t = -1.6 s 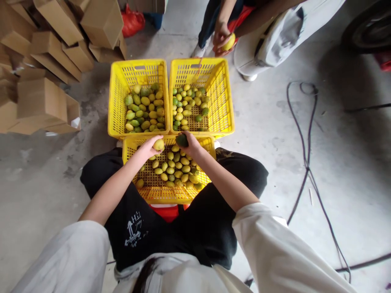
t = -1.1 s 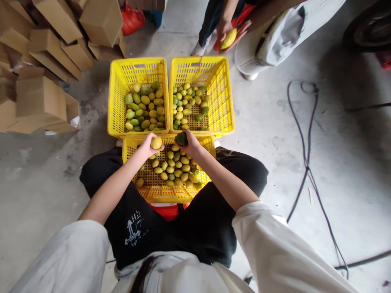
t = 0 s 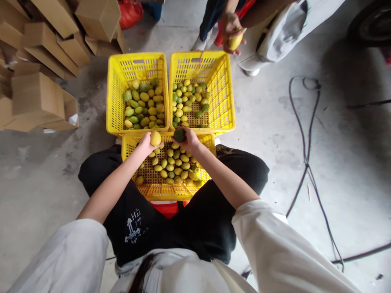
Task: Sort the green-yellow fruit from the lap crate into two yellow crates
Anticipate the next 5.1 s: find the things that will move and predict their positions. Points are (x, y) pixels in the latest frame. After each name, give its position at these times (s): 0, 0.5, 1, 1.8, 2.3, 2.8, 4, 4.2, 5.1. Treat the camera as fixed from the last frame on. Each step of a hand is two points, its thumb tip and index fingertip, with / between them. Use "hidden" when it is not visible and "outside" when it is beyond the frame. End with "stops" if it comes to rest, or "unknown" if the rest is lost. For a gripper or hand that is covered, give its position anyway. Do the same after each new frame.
left hand: (154, 132)/(153, 131) (158, 129)/(154, 133) (158, 126)/(158, 132) (164, 131)/(159, 133) (151, 130)/(153, 132) (154, 126)/(150, 129) (151, 130)/(154, 131) (156, 125)/(156, 132) (155, 127)/(155, 131)

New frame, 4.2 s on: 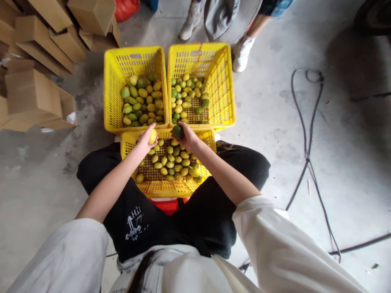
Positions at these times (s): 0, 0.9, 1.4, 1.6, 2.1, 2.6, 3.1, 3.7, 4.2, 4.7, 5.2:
smooth yellow lemon: (152, 137) (154, 135) (155, 135) (155, 136) (154, 134) (159, 128) (158, 130) (155, 131) (155, 131) (154, 129) (153, 133)
left hand: (155, 122)/(155, 129) (154, 124)/(154, 128) (154, 127)/(150, 127) (155, 128)/(152, 129) (156, 126)/(154, 126) (161, 124)/(159, 124) (154, 123)/(158, 121) (154, 119)/(155, 122) (150, 121)/(155, 122) (152, 121)/(150, 121) (155, 123)/(153, 123)

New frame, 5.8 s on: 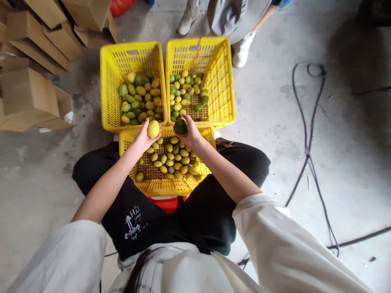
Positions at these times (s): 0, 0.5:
left hand: (150, 117)/(156, 120) (142, 120)/(153, 124)
right hand: (180, 113)/(181, 118) (185, 119)/(183, 120)

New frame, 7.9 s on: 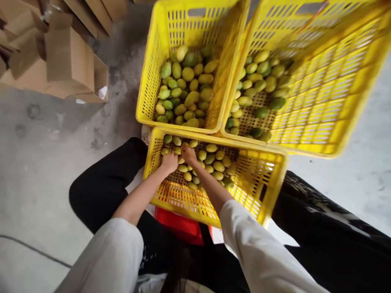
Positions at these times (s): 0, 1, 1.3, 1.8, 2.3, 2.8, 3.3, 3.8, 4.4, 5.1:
small light green lemon: hidden hidden hidden hidden hidden (180, 152) (175, 149) (168, 158) (191, 140) (207, 141)
large bumpy yellow-green lemon: hidden (160, 174) (160, 174) (160, 174) (160, 174) (160, 174) (157, 176) (168, 175) (251, 166) (264, 159)
left hand: (176, 161)/(175, 157) (173, 151)/(174, 146) (176, 153)/(175, 153) (176, 164)/(175, 167) (189, 178)/(186, 180) (174, 146)/(176, 152) (176, 155)/(177, 151) (172, 154)/(175, 153) (199, 124)/(198, 126) (219, 125)/(215, 125)

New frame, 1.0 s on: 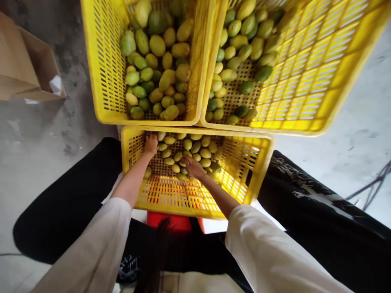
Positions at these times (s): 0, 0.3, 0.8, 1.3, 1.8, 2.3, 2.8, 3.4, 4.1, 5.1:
small light green lemon: hidden hidden hidden hidden (162, 149) (156, 146) (150, 157) (159, 151) (180, 147) (177, 151)
large bumpy yellow-green lemon: (147, 173) (147, 173) (147, 173) (147, 173) (147, 173) (144, 176) (154, 172) (229, 188) (246, 164) (232, 163)
left hand: (157, 146)/(157, 140) (159, 148)/(158, 148) (162, 159)/(161, 162) (177, 172)/(174, 175) (155, 143)/(157, 149) (158, 152)/(159, 148) (154, 152)/(157, 151) (162, 132)/(163, 134) (189, 128)/(186, 127) (184, 130)/(183, 138)
right hand: (187, 165)/(180, 159) (204, 157)/(201, 149) (201, 155)/(199, 149) (200, 156)/(197, 150) (169, 160)/(164, 153) (147, 176)/(143, 168) (156, 172)/(153, 167) (236, 170)/(213, 157) (250, 131)/(241, 142) (235, 131)/(230, 138)

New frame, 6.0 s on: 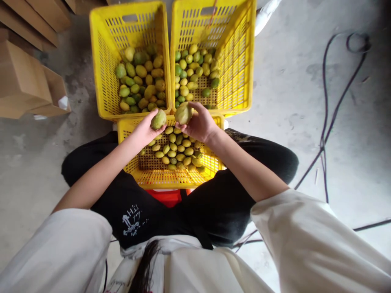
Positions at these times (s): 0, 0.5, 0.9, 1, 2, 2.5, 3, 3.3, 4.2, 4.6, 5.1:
large bumpy yellow-green lemon: (184, 113) (185, 119) (189, 116) (189, 116) (188, 114) (187, 111) (185, 114) (182, 112) (189, 114) (188, 117) (191, 116)
left hand: (158, 109)/(158, 110) (158, 110)/(158, 110) (159, 109)/(159, 107) (153, 106)/(153, 102) (153, 106)/(161, 112) (155, 109)/(161, 114) unknown
right hand: (185, 100)/(180, 109) (186, 104)/(184, 105) (188, 102)/(184, 104) (190, 104)/(185, 104) (186, 97)/(181, 104) (191, 97)/(182, 105) (188, 99)/(184, 102) (183, 98)/(179, 104) (189, 95)/(183, 105) (190, 102)/(185, 106) (192, 100)/(190, 105)

